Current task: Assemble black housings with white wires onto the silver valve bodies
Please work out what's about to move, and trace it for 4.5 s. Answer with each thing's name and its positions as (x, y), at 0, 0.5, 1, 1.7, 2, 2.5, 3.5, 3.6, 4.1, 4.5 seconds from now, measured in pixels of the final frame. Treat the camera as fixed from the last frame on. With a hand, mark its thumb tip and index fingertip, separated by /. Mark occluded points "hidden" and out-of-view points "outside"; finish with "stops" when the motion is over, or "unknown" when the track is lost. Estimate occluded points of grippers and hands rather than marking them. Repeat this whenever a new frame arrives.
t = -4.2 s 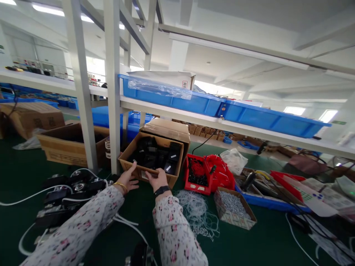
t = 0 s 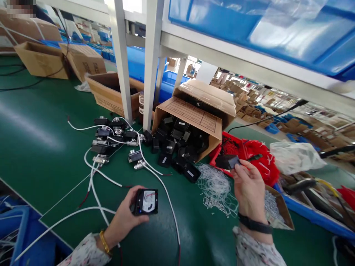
silver valve with black base and white wire: (146, 202) (151, 206) (192, 222) (187, 204) stops
black housing cover: (227, 161) (186, 155) (187, 161) stops
thin white gasket ring: hidden hidden hidden (232, 200) (254, 202) (243, 210) (243, 243) (244, 232) (244, 215) (253, 242)
left hand: (150, 218)/(145, 191) (149, 227)/(153, 190) (191, 244)/(194, 203) (190, 220)/(189, 193) stops
right hand: (235, 167)/(238, 163) (178, 168)/(176, 161) (209, 234)/(197, 221) (236, 195)/(236, 197) (263, 189)/(264, 190) (253, 190)/(246, 196) (255, 229)/(254, 231) (256, 224)/(255, 226) (250, 207)/(252, 211) (253, 230)/(254, 231)

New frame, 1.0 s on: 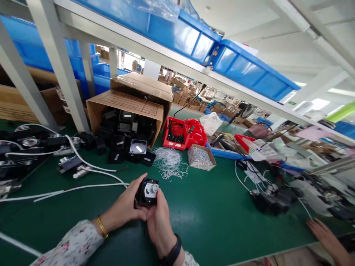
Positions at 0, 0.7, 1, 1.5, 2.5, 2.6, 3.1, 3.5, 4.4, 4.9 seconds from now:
silver valve with black base and white wire: (148, 192) (144, 182) (144, 182) (145, 182) (145, 182) (144, 180) (144, 182) (145, 181) (147, 187) (152, 188)
thin white gasket ring: hidden (178, 162) (188, 155) (183, 164) (189, 186) (189, 179) (188, 169) (189, 179) (176, 203) (172, 179)
left hand: (147, 206)/(146, 175) (146, 191)/(143, 172) (147, 189)/(143, 171) (146, 189)/(143, 170) (147, 189)/(144, 171) (147, 189)/(144, 171) (147, 189)/(144, 171) (146, 189)/(144, 171) (148, 201)/(146, 176) (151, 202)/(151, 176)
right hand: (159, 190)/(151, 188) (180, 157)/(180, 158) (190, 143)/(192, 145) (186, 148)/(184, 154) (194, 173)/(194, 175) (194, 169)/(194, 171) (189, 161)/(192, 164) (188, 171)/(190, 173) (172, 195)/(171, 193) (177, 173)/(178, 178)

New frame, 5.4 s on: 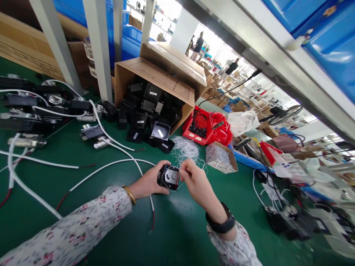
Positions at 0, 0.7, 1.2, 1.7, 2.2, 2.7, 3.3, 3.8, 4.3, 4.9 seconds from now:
silver valve with black base and white wire: (170, 177) (169, 179) (169, 181) (170, 181) (170, 181) (171, 178) (170, 176) (169, 180) (169, 179) (163, 180)
black housing cover: (160, 132) (160, 132) (160, 132) (160, 132) (160, 132) (160, 132) (160, 132) (193, 189) (187, 198) (173, 179)
thin white gasket ring: (177, 181) (171, 176) (170, 178) (172, 179) (170, 181) (172, 177) (170, 175) (170, 179) (170, 178) hidden
left hand: (169, 194)/(171, 166) (164, 190)/(166, 163) (166, 192)/(168, 168) (164, 192)/(171, 167) (171, 166)/(171, 167) (163, 184)/(168, 160) (167, 190)/(169, 163) (166, 193)/(169, 165) (167, 192)/(169, 163) (168, 191)/(176, 168)
right hand: (182, 172)/(183, 175) (172, 167)/(169, 166) (169, 166)/(171, 169) (180, 173)/(176, 172) (180, 174)/(176, 174) (177, 189)/(180, 168) (171, 149)/(169, 142) (206, 184)/(196, 184) (184, 208)/(194, 183) (177, 185)/(176, 175)

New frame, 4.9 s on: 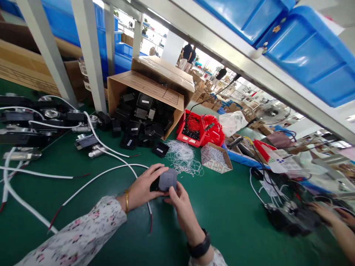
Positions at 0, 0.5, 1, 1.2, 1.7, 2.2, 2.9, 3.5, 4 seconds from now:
silver valve with black base and white wire: (157, 183) (165, 181) (163, 194) (168, 195) (177, 197) stops
black housing cover: (168, 180) (161, 193) (162, 205) (165, 204) (176, 207) stops
left hand: (162, 192)/(169, 169) (158, 201)/(166, 183) (156, 208)/(158, 183) (163, 211)/(168, 188) (169, 166)/(170, 166) (169, 168)/(168, 169) (171, 184)/(171, 187) (178, 170)/(174, 170) (172, 172)/(169, 170)
right hand: (171, 185)/(171, 177) (170, 201)/(169, 183) (172, 205)/(168, 192) (177, 212)/(174, 199) (184, 178)/(185, 178) (190, 190)/(188, 189) (188, 191)/(184, 190) (185, 177)/(187, 178) (190, 212)/(189, 211)

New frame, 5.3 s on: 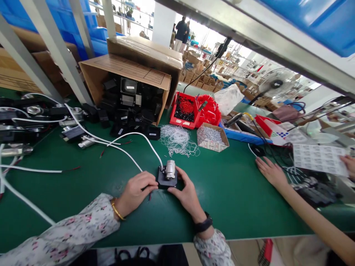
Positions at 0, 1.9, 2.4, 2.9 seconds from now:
silver valve with black base and white wire: (168, 174) (214, 198) (231, 187) (242, 181)
black housing cover: (167, 183) hidden hidden (234, 183)
left hand: (158, 185)/(157, 188) (222, 203)/(227, 172) (102, 119)/(99, 110) (129, 139)/(131, 134)

